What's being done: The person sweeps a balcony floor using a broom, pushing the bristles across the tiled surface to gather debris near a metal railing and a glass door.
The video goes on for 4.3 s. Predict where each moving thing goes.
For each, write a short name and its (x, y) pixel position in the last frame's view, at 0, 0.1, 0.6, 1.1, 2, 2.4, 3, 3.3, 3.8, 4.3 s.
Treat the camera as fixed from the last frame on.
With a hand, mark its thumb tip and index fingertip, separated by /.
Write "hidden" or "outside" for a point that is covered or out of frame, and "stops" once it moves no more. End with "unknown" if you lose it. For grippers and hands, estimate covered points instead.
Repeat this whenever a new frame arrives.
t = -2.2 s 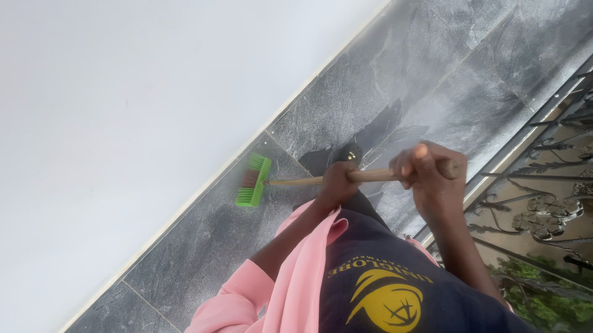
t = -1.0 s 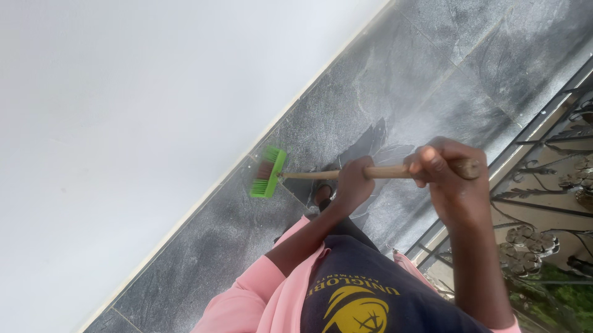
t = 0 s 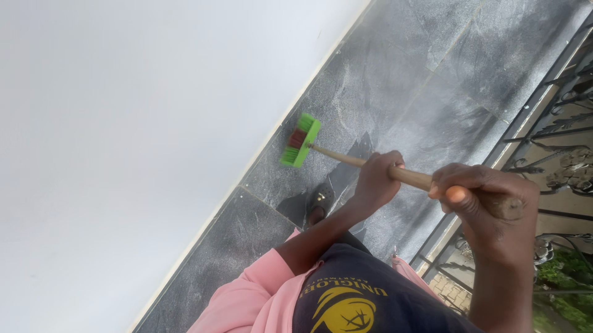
green broom with wooden handle: (345, 158) (333, 176) (376, 121) (372, 87) (347, 22) (330, 103) (372, 105) (373, 163) (389, 168) (403, 155)
left hand: (397, 170)/(399, 171) (381, 181)/(385, 178) (415, 134)/(409, 139) (417, 104)/(411, 122) (374, 97)/(359, 95) (355, 172)/(342, 169) (357, 164)/(360, 161) (357, 235)/(354, 235) (373, 215)/(365, 207) (377, 201)/(376, 197)
right hand: (453, 191)/(442, 197) (448, 177)/(437, 188) (411, 136)/(410, 149) (442, 116)/(434, 129) (310, 92)/(311, 121) (322, 133)/(316, 152) (323, 199)/(326, 188) (349, 304)/(326, 308) (367, 243)/(352, 251) (365, 247)/(355, 250)

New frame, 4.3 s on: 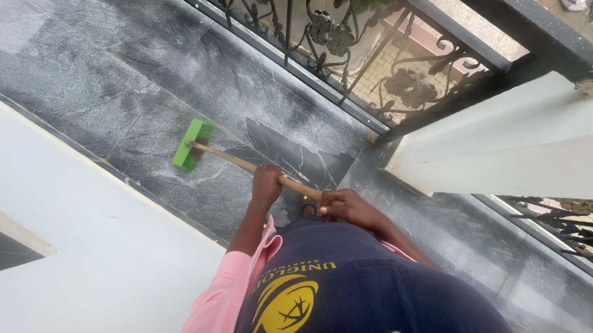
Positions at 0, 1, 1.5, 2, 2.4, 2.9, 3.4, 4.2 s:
green broom with wooden handle: (235, 160) (241, 131) (311, 116) (300, 104) (252, 89) (266, 38) (194, 29) outside
left hand: (284, 173)/(280, 174) (276, 154)/(271, 152) (368, 129)/(363, 134) (341, 116)/(337, 122) (288, 118)/(288, 114) (323, 51)/(324, 52) (251, 54)/(251, 55) (276, 5)/(275, 14)
right hand: (319, 208)/(323, 215) (309, 186)/(310, 184) (433, 132)/(424, 129) (380, 117)/(379, 125) (324, 127)/(320, 132) (369, 16)/(374, 33) (272, 23)/(276, 36) outside

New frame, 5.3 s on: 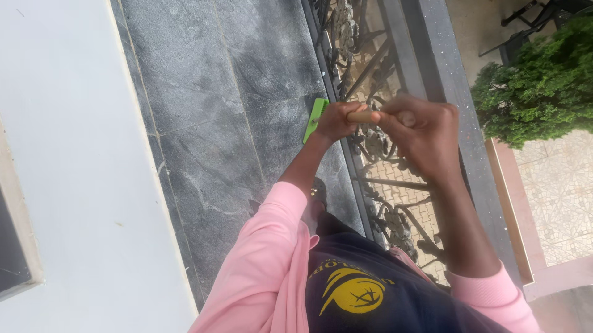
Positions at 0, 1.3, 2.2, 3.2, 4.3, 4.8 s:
green broom with wooden handle: (355, 117) (273, 141) (223, 235) (218, 179) (171, 236) (164, 264)
left hand: (364, 113)/(362, 114) (309, 153)/(307, 153) outside outside outside outside
right hand: (377, 118)/(379, 114) (322, 222)/(346, 216) (233, 268)/(243, 257) (249, 208)/(248, 203) (213, 259)/(210, 262) (211, 281)/(207, 277)

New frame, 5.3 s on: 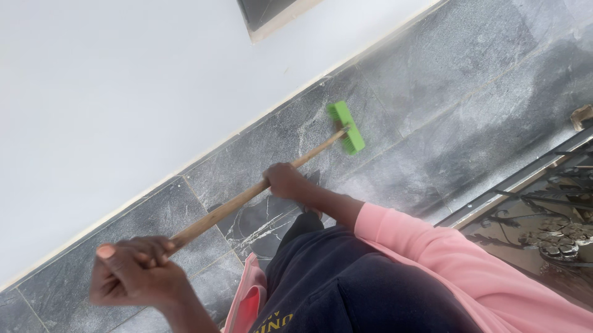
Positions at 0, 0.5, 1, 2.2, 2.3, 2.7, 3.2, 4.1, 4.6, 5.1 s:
green broom with wooden handle: (307, 156) (305, 151) (298, 134) (356, 86) (333, 101) (312, 105) (325, 91) (371, 57) outside (457, 49)
left hand: (97, 248)/(142, 261) (129, 204)/(161, 223) (74, 209)/(114, 228) (207, 151)/(215, 160) (161, 188)/(178, 198) (197, 168)/(210, 171) (295, 119)/(297, 123) (382, 78)/(375, 86) (505, 43)/(493, 50) (469, 94)/(468, 97)
right hand: (273, 187)/(270, 185) (279, 172)/(275, 172) (265, 168)/(265, 166) (303, 137)/(304, 134) (279, 155)/(279, 151) (279, 153)/(275, 147) (250, 188)/(279, 164) outside/(457, 15) outside outside

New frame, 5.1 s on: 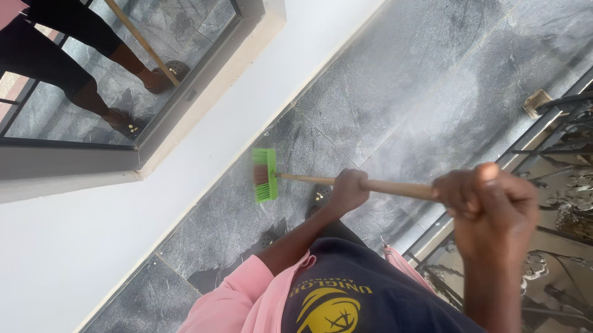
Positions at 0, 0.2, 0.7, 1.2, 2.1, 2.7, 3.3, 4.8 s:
green broom with wooden handle: (317, 180) (310, 190) (436, 140) (402, 168) (372, 76) outside (377, 17) (448, 51)
left hand: (364, 184)/(365, 187) (352, 194)/(347, 199) (449, 168)/(431, 167) (443, 185)/(421, 193) (414, 127)/(406, 129) (445, 16)/(427, 25) (419, 79)/(400, 91) (420, 132)/(413, 119)
right hand: (483, 178)/(479, 215) (427, 188)/(423, 222) (411, 244)/(434, 253) (567, 228)/(544, 237) outside/(572, 47) outside outside (384, 129)/(389, 147)

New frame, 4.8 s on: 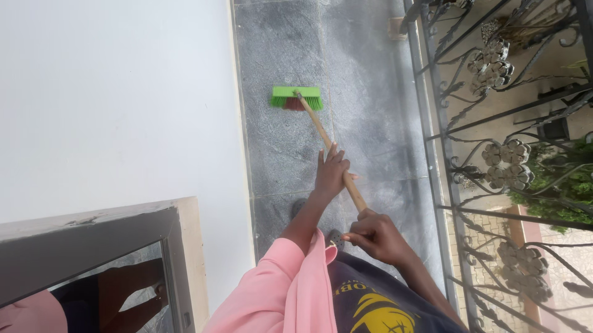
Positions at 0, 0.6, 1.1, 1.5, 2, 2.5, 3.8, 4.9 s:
green broom with wooden handle: (320, 128) (402, 223) (376, 175) (437, 235) (410, 198) (462, 168) (488, 142) (475, 59)
left hand: (359, 175)/(345, 170) (449, 248)/(441, 249) (392, 205)/(393, 207) (462, 277)/(475, 282) (406, 244)/(407, 245) (487, 218)/(461, 218) (498, 190)/(489, 187) (495, 119)/(486, 120)
right hand: (341, 240)/(356, 244) outside/(512, 330) (450, 280)/(436, 286) outside outside outside outside outside

